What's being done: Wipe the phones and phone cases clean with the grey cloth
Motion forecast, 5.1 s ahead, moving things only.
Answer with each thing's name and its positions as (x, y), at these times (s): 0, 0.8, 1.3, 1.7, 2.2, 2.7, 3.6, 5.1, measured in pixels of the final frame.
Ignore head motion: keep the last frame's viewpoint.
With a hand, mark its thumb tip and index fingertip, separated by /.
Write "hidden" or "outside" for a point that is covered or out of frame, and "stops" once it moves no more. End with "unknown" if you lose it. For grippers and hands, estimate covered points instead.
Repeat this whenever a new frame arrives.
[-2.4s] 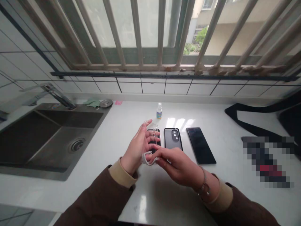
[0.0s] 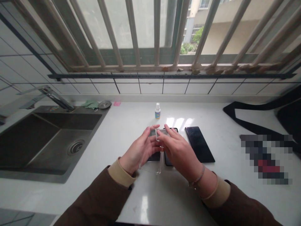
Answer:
clear phone case: (152, 151) (145, 141) (153, 152) (150, 144) (149, 142) (149, 144) (147, 153) (152, 152)
grey cloth: (161, 133) (152, 154) (172, 128) (154, 143) (157, 154) (159, 150) (171, 135) (165, 134)
left hand: (150, 127)/(160, 127) (137, 123)/(143, 120) (150, 127)/(160, 128) (145, 124)/(153, 123) (142, 122)/(152, 125) (143, 123)/(155, 128) (149, 126)/(165, 140) (148, 128)/(156, 126)
right hand: (166, 142)/(156, 137) (156, 153)/(154, 159) (177, 131)/(171, 128) (160, 149)/(151, 148) (161, 147)/(155, 148) (168, 142)/(161, 143) (178, 130)/(171, 131) (171, 130)/(165, 131)

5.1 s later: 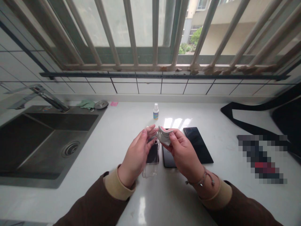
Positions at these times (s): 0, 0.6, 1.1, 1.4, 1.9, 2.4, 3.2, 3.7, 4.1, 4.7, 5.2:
clear phone case: (151, 154) (147, 148) (135, 139) (137, 142) (132, 142) (148, 155) (149, 159) (149, 163) (151, 161) (149, 168) (148, 158)
grey cloth: (164, 136) (158, 143) (153, 151) (154, 148) (152, 159) (172, 134) (161, 137) (161, 135) (169, 138) (159, 138) (156, 134)
left hand: (146, 129)/(155, 127) (136, 125)/(145, 123) (118, 123)/(128, 118) (128, 143)/(125, 123) (138, 151)/(122, 129) (153, 132)/(156, 128) (155, 134)/(162, 134) (160, 137)/(166, 141) (165, 141)/(164, 141) (162, 139)/(161, 145) (152, 130)/(150, 132)
right hand: (170, 132)/(164, 132) (163, 138)/(158, 141) (158, 142)/(155, 146) (159, 140)/(156, 144) (153, 148)/(152, 155) (178, 128)/(173, 130) (166, 137)/(159, 135) (170, 141)/(163, 136) (173, 130)/(168, 132) (164, 143)/(156, 138) (163, 142)/(156, 137)

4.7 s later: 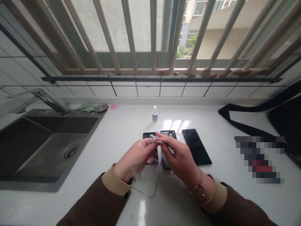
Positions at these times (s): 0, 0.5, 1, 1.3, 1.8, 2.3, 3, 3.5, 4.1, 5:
clear phone case: (148, 169) (147, 160) (136, 147) (143, 147) (135, 143) (129, 139) (142, 147) (149, 167) (141, 147) (142, 147)
grey cloth: (157, 140) (155, 136) (152, 147) (154, 145) (155, 144) (153, 151) (138, 160) (150, 142) (143, 158) (151, 143)
left hand: (160, 141)/(159, 147) (151, 132)/(148, 134) (130, 124)/(129, 127) (140, 128)/(148, 127) (139, 139)/(133, 126) (136, 135)/(123, 126) (130, 127)/(142, 126) (146, 132)/(167, 140) (130, 129)/(142, 128) (132, 129)/(139, 124)
right hand: (162, 145)/(155, 140) (161, 143)/(155, 139) (157, 147)/(149, 145) (159, 142)/(151, 143) (162, 138)/(159, 143) (156, 144)/(153, 150) (150, 171)/(138, 169) (157, 156)/(146, 147) (152, 168)/(143, 165) (157, 149)/(150, 144)

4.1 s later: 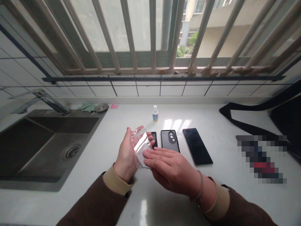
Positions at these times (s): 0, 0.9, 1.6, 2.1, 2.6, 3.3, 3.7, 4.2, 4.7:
clear phone case: (142, 146) (143, 147) (129, 139) (147, 168) (144, 165) (134, 142) (130, 143) (130, 148) (130, 144)
grey cloth: (143, 158) (152, 143) (150, 152) (163, 138) (162, 137) (145, 173) (143, 179) (142, 176) (144, 174)
left hand: (131, 128)/(143, 128) (132, 128)/(140, 124) (137, 139)/(120, 124) (155, 134)/(166, 137) (148, 131)/(164, 138) (126, 124)/(136, 126) (134, 128)/(126, 123) (137, 133)/(127, 133) (139, 130)/(135, 126)
right hand: (153, 168)/(144, 165) (158, 148)/(150, 144) (153, 148)/(153, 153) (167, 138)/(164, 138) (169, 139)/(166, 139) (154, 178)/(145, 177) (152, 177)/(146, 180) (150, 175)/(149, 178) (151, 174)/(152, 178)

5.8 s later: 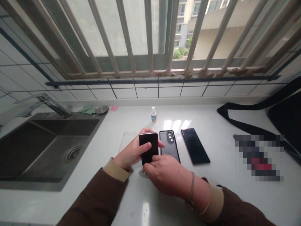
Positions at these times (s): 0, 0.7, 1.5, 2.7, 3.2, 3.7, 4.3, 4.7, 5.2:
grey cloth: (143, 171) (158, 140) (154, 152) (156, 146) (159, 137) (154, 143) (156, 143) (156, 150) (154, 154)
black smartphone with silver edge: (149, 150) (145, 171) (143, 175) (142, 151) (147, 162) (137, 150) (139, 152) (120, 142) (124, 140)
left hand: (153, 144)/(154, 136) (150, 165)/(167, 154) (149, 162)/(166, 164) (135, 131)/(149, 135) (146, 133)/(160, 140) (130, 130)/(143, 132) (136, 128)/(146, 130) (120, 130)/(128, 125) (129, 150)/(127, 131)
right hand: (153, 174)/(152, 177) (165, 146)/(160, 141) (159, 157)/(154, 156) (162, 141)/(160, 145) (161, 141)/(159, 142) (157, 147)/(154, 148) (156, 145)/(154, 147) (155, 142)/(155, 146) (152, 147)/(146, 147)

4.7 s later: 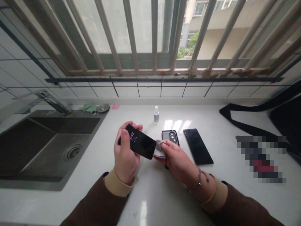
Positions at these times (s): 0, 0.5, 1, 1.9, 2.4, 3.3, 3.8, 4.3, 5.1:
grey cloth: (160, 149) (157, 154) (157, 154) (173, 133) (156, 148) (146, 155) (150, 153) (167, 134) (144, 169)
black smartphone with silver edge: (138, 142) (138, 144) (139, 147) (140, 145) (143, 145) (156, 169) (157, 165) (155, 153) (151, 148)
left hand: (124, 129)/(132, 124) (136, 150)/(132, 130) (140, 155)/(133, 133) (113, 125)/(133, 126) (129, 123)/(141, 129) (166, 165)/(167, 176) (171, 163)/(168, 170) (156, 143)/(167, 140) (146, 131)/(164, 138)
right hand: (159, 142)/(158, 146) (156, 147)/(149, 147) (156, 147)/(149, 147) (176, 131)/(173, 130) (157, 145)/(152, 145) (158, 163)/(144, 157) (159, 157)/(147, 154) (170, 136)/(163, 134) (160, 168)/(144, 163)

